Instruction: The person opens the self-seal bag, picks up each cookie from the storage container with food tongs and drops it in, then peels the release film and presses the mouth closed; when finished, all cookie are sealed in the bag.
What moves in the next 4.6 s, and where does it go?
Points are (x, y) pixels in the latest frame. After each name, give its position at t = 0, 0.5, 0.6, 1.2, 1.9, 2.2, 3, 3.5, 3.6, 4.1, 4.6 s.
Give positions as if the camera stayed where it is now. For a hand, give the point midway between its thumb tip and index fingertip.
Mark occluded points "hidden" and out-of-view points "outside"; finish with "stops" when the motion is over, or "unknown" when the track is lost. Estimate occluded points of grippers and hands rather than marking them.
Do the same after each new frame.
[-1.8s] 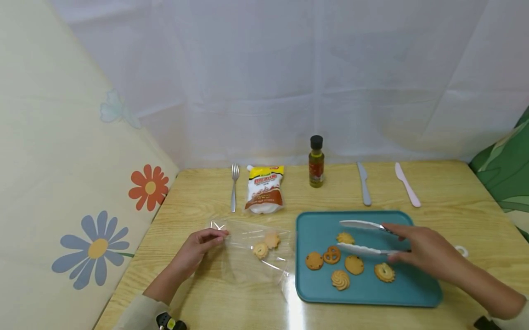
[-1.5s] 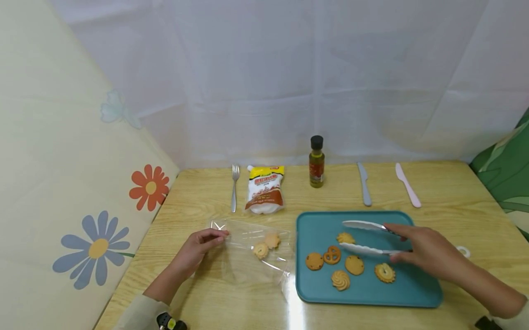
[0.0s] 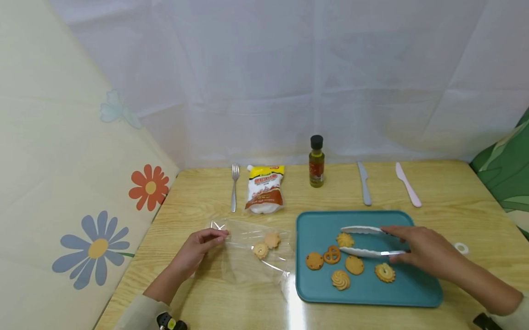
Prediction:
white-tipped food tongs: (387, 242) (387, 242) (387, 241) (381, 238) (357, 238) (343, 240) (310, 241) (303, 247) (303, 247) (303, 248) (310, 246)
ridged golden cookie: (345, 240) (345, 240) (345, 240) (338, 236) (318, 240) (304, 244) (272, 248) (268, 255) stops
right hand: (364, 244) (364, 244) (364, 243) (358, 239) (336, 239) (322, 241) (290, 241) (282, 246) (282, 246) (284, 247) (292, 246)

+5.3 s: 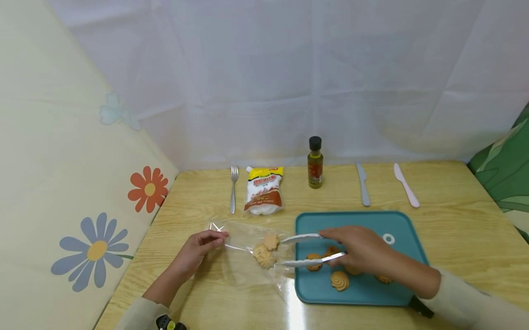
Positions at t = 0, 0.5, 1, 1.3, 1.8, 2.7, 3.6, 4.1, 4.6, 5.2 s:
white-tipped food tongs: (324, 247) (338, 248) (344, 252) (344, 252) (344, 253) (342, 249) (325, 246) (311, 245) (296, 243) (290, 242)
brown chocolate-chip cookie: (313, 262) (313, 262) (313, 262) (313, 262) (312, 259) (311, 256) (293, 253) (279, 254) (265, 250) (260, 249)
right hand: (306, 248) (318, 249) (324, 252) (324, 252) (323, 252) (322, 249) (303, 246) (290, 244) (275, 242) (268, 242)

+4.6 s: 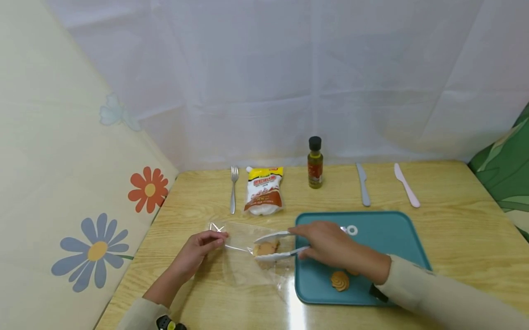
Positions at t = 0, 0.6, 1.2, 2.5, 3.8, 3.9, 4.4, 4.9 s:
white-tipped food tongs: (296, 243) (290, 242) (296, 245) (336, 252) (390, 257) (393, 258) (403, 261) (410, 266)
right hand: (275, 242) (268, 242) (276, 244) (314, 252) (367, 258) (371, 259) (381, 261) (389, 266)

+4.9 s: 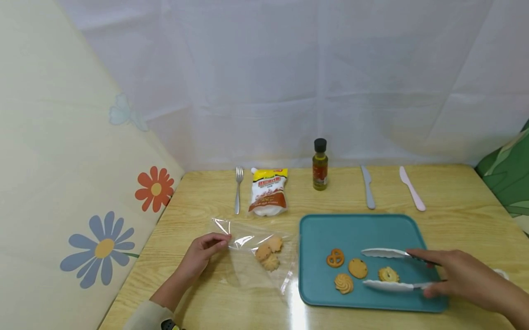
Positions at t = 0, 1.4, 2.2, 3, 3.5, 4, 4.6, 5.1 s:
white-tipped food tongs: (416, 270) (421, 262) (426, 266) (420, 259) (396, 245) (361, 240) (322, 246) (303, 248)
ring-shaped butter cookie: (388, 275) (388, 275) (392, 270) (387, 262) (365, 250) (333, 247) (296, 255) (278, 255)
right hand: (393, 269) (396, 261) (402, 265) (397, 258) (371, 246) (339, 240) (300, 247) (283, 247)

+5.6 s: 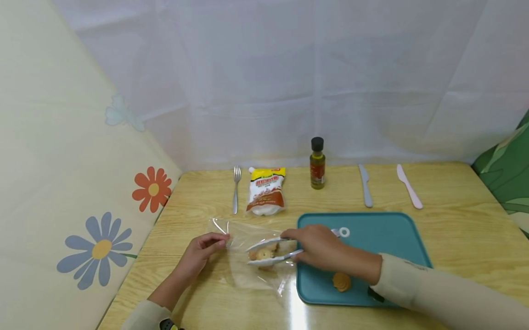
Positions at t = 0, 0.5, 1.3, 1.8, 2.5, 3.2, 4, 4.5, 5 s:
white-tipped food tongs: (289, 247) (290, 249) (325, 248) (354, 246) (385, 254) (397, 256) (397, 252) (382, 244) (360, 240)
round golden chip cookie: (356, 266) (356, 266) (356, 266) (356, 266) (356, 266) (356, 266) (354, 259) (340, 252) (320, 247)
right hand: (269, 247) (270, 249) (307, 246) (334, 245) (362, 253) (374, 258) (373, 254) (359, 246) (338, 240)

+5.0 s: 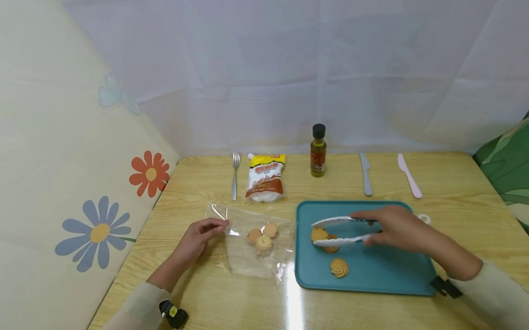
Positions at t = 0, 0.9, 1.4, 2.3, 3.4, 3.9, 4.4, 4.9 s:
white-tipped food tongs: (359, 229) (312, 229) (298, 227) (296, 229) (332, 230) (346, 229) (357, 228) (365, 235)
round golden chip cookie: (319, 236) (275, 237) (259, 234) stops
right hand: (337, 229) (290, 230) (275, 228) (275, 230) (311, 229) (326, 228) (335, 227) (340, 234)

